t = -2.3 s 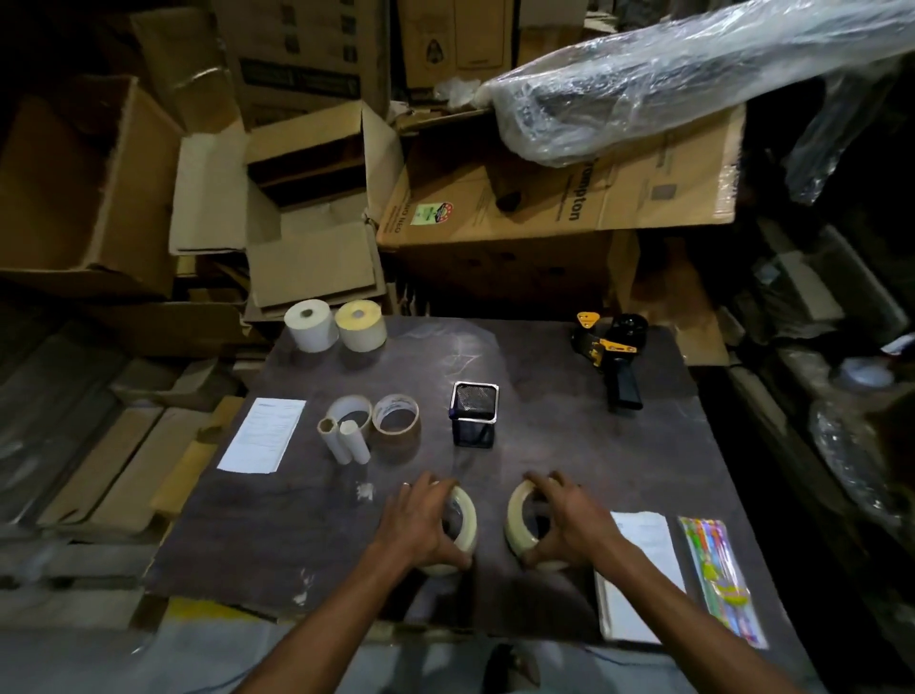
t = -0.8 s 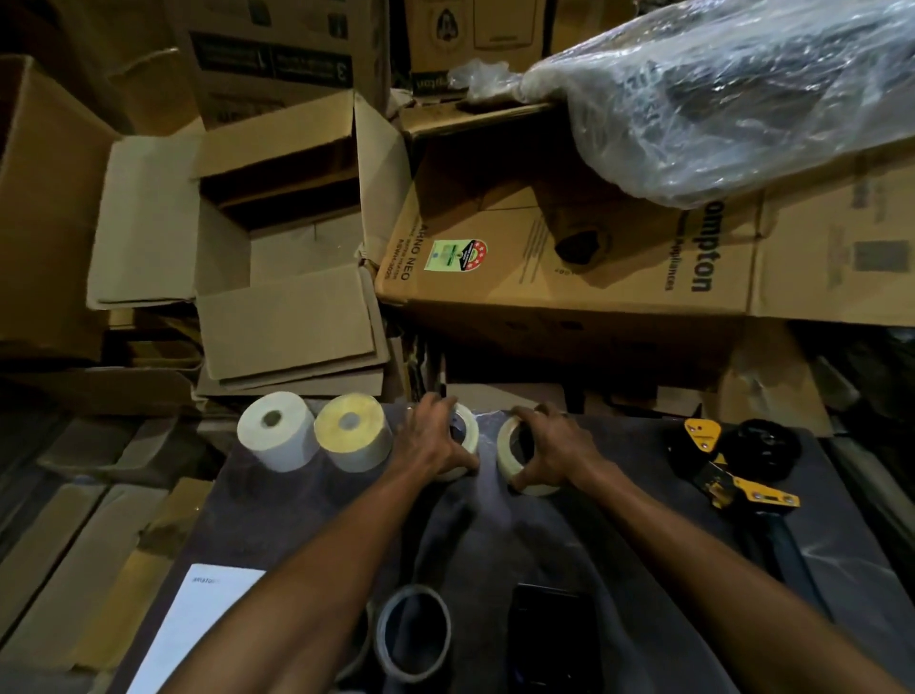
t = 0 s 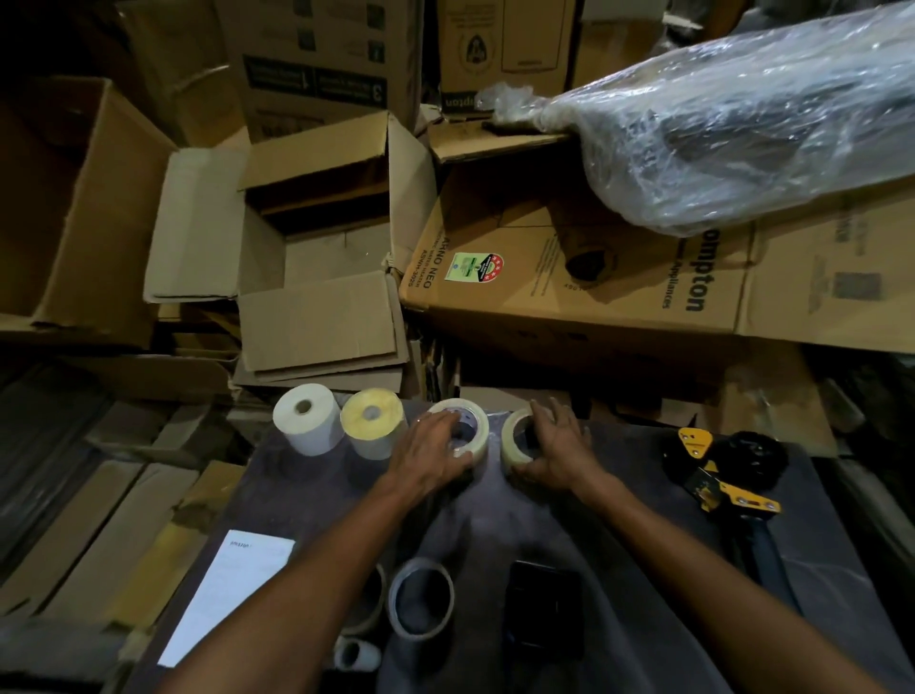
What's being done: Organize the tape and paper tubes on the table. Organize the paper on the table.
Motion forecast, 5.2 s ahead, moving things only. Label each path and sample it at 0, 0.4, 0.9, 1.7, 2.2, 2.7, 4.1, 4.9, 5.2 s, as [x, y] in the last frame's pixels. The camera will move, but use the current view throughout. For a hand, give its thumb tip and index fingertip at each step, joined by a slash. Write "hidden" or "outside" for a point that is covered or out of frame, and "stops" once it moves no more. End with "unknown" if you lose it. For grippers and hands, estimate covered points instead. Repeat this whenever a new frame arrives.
left hand: [476, 451]/[464, 419] [505, 527]/[494, 506] outside outside outside outside outside outside outside
right hand: [510, 466]/[535, 399] [553, 532]/[553, 485] outside outside outside outside outside outside outside

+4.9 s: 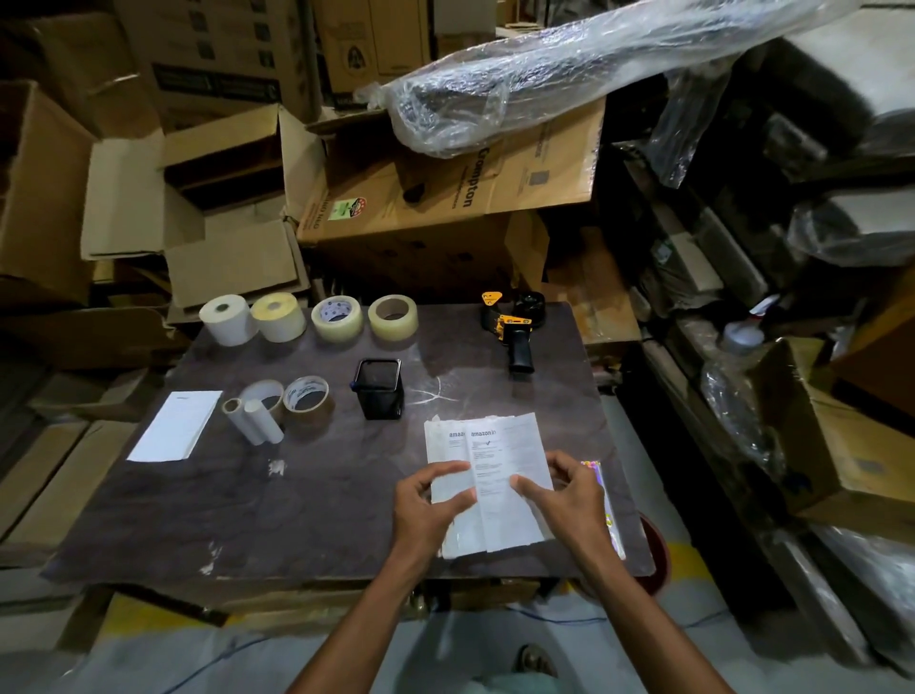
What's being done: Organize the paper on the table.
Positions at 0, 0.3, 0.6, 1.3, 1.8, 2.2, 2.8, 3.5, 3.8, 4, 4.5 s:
stack of printed paper slips: [489, 482] [488, 481] [477, 486] [467, 488] [465, 492] [487, 487] [485, 487] [477, 475] [482, 453] stops
left hand: [475, 496]/[467, 473] [460, 482]/[463, 468] [467, 490]/[454, 475] [463, 495]/[451, 481] [461, 494]/[452, 482] [454, 492]/[447, 485] [444, 488]/[447, 478] [449, 499]/[442, 450] [456, 493]/[478, 488] stops
right hand: [516, 479]/[527, 465] [521, 477]/[521, 462] [507, 493]/[511, 461] [491, 499]/[494, 473] [491, 499]/[493, 476] [521, 473]/[537, 438] [523, 478]/[525, 461] [503, 492]/[498, 462] [511, 474]/[508, 447] [510, 481]/[530, 443] [505, 487]/[496, 485]

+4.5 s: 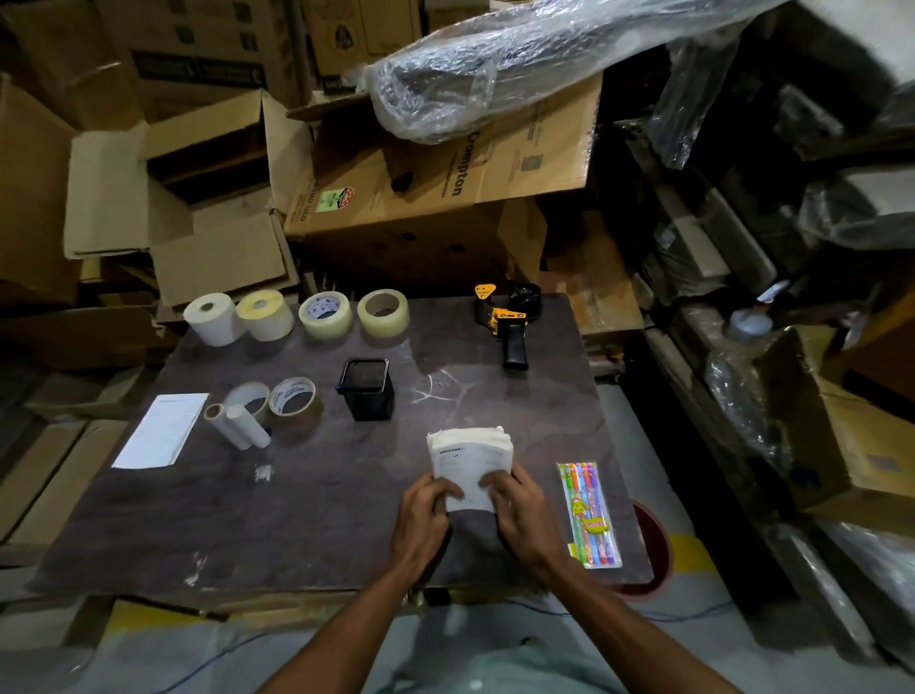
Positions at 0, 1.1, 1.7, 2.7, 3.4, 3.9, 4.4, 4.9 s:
stack of printed paper slips: [470, 465] [359, 513] [203, 529] [163, 426] [172, 427] [154, 424] [158, 426] [163, 426]
left hand: [443, 507]/[462, 501] [317, 566]/[325, 539] [135, 585]/[141, 560] [95, 443]/[111, 419] [105, 443]/[118, 416] [106, 453]/[115, 424] [106, 466]/[114, 427] [90, 488]/[100, 445]
right hand: [495, 494]/[485, 493] [364, 558]/[363, 519] [189, 576]/[192, 537] [131, 446]/[152, 418] [133, 431]/[171, 399] [85, 436]/[135, 404] [96, 441]/[132, 405] [118, 478]/[149, 431]

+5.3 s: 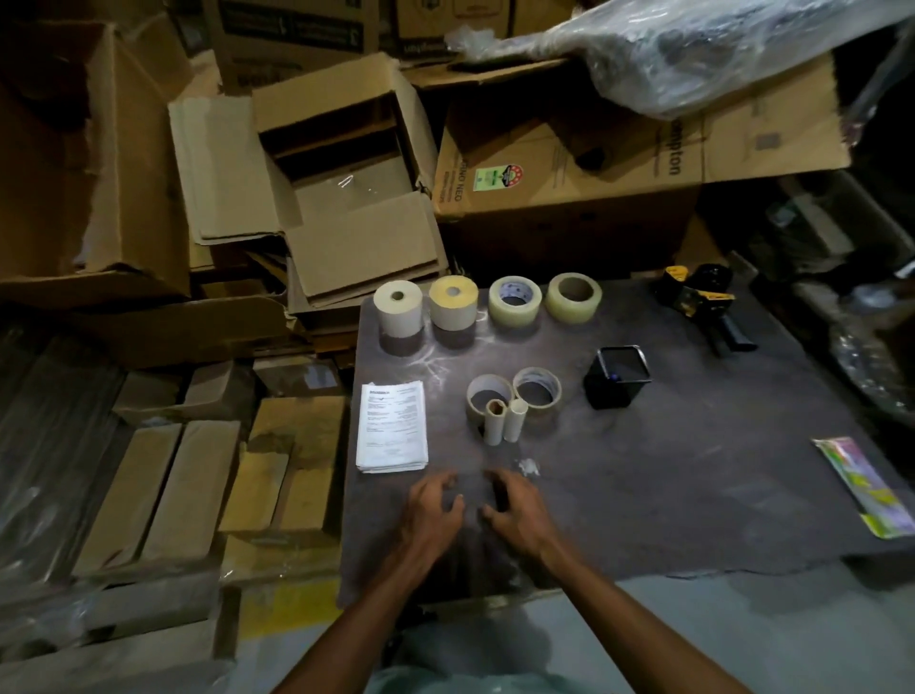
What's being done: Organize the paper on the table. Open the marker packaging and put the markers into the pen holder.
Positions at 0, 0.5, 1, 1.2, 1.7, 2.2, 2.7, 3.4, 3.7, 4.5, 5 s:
plastic marker packet with yellow header: [863, 486] [863, 486] [863, 486] [863, 486] [809, 447] [779, 442] [791, 444] [763, 396] [753, 405] [750, 404] [780, 365]
left hand: [456, 502]/[450, 482] [646, 536]/[633, 515] [782, 516]/[775, 492] [799, 500]/[798, 477] [789, 470]/[783, 453] [790, 446]/[792, 427] [790, 445]/[821, 425] [790, 391]/[786, 379] [777, 414]/[781, 389] [770, 403]/[756, 376] [806, 363]/[801, 338]
right hand: [484, 511]/[489, 474] [680, 541]/[672, 509] [803, 519]/[804, 495] [847, 502]/[847, 482] [835, 473]/[836, 453] [822, 448]/[810, 429] [818, 412]/[790, 386] [815, 410]/[807, 394] [809, 423]/[802, 410] [868, 444]/[858, 427] [828, 403]/[811, 404]

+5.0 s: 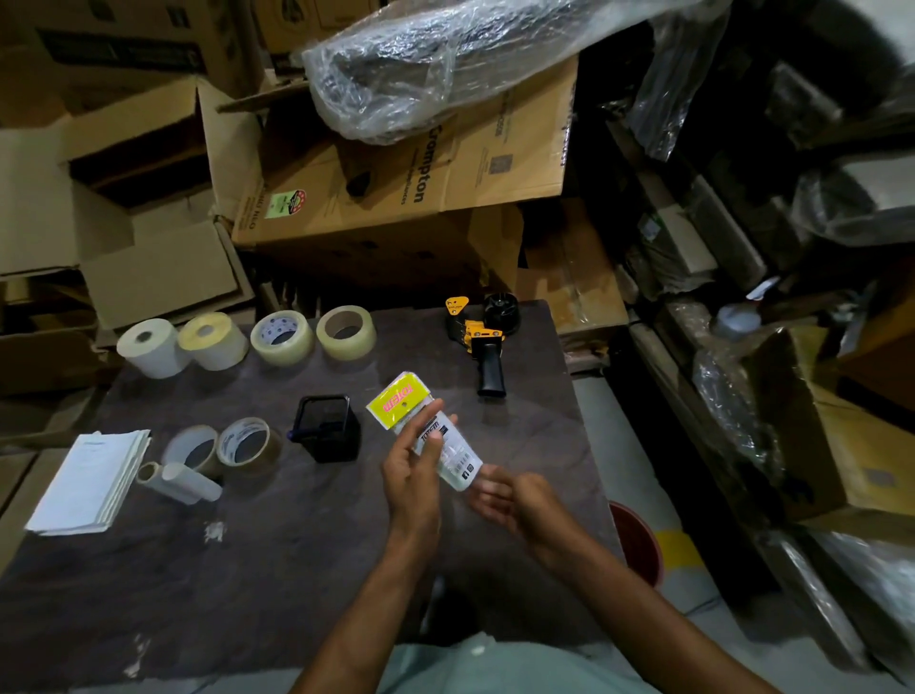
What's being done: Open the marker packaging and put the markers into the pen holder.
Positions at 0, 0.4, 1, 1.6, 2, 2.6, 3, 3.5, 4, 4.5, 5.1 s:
plastic marker packet with yellow header: [429, 434] [443, 413] [376, 433] [330, 455] [308, 478] [279, 505] [259, 511] [230, 507] [304, 522] [319, 522] [339, 531]
bunch of colored markers: hidden hidden [438, 494] [408, 502] [409, 517] [369, 522] [346, 521] [355, 459] [343, 413] [315, 420] [325, 431]
left hand: [440, 435]/[439, 405] [458, 431]/[469, 400] [385, 429]/[383, 396] [333, 464]/[323, 430] [304, 482]/[291, 449] [272, 509]/[260, 482] [245, 512]/[235, 489] [216, 510]/[206, 486] [281, 523]/[281, 494] [295, 521]/[298, 493] [315, 531]/[320, 506]
right hand: [484, 477]/[467, 478] [487, 447]/[458, 459] [430, 460]/[410, 474] [401, 482]/[387, 478] [399, 509]/[386, 510] [348, 522]/[342, 512] [317, 528]/[312, 509] [359, 469]/[359, 454] [340, 419]/[342, 406] [291, 436]/[312, 413] [356, 493]/[353, 497]

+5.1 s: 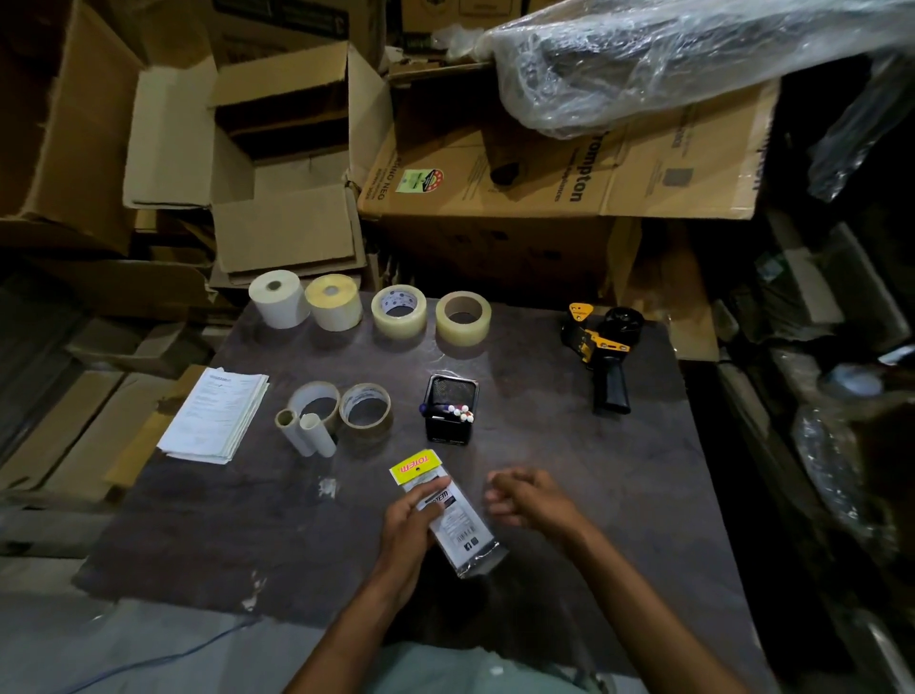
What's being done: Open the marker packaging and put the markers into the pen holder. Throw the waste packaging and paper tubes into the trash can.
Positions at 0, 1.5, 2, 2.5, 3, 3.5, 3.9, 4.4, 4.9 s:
plastic marker packet with yellow header: [449, 512] [512, 558] [443, 525] [430, 517] [434, 522] [557, 558] [764, 581] [850, 601] [752, 606]
pair of white paper tubes: [306, 434] [306, 434] [306, 434] [306, 434] [307, 439] [479, 532] [682, 568] [855, 579] [728, 604]
left hand: [442, 509]/[451, 486] [505, 599]/[501, 544] [365, 534]/[360, 509] [339, 446]/[270, 429] [335, 440]/[289, 433] [471, 565]/[480, 518] [679, 602]/[679, 555] [863, 613]/[847, 561] [730, 630]/[717, 585]
right hand: [492, 481]/[488, 484] [547, 600]/[539, 590] [460, 568]/[462, 515] [441, 563]/[433, 543] [443, 567]/[436, 546] [560, 611]/[560, 580] [774, 637]/[768, 597] [879, 661]/[850, 619] [780, 655]/[768, 648]

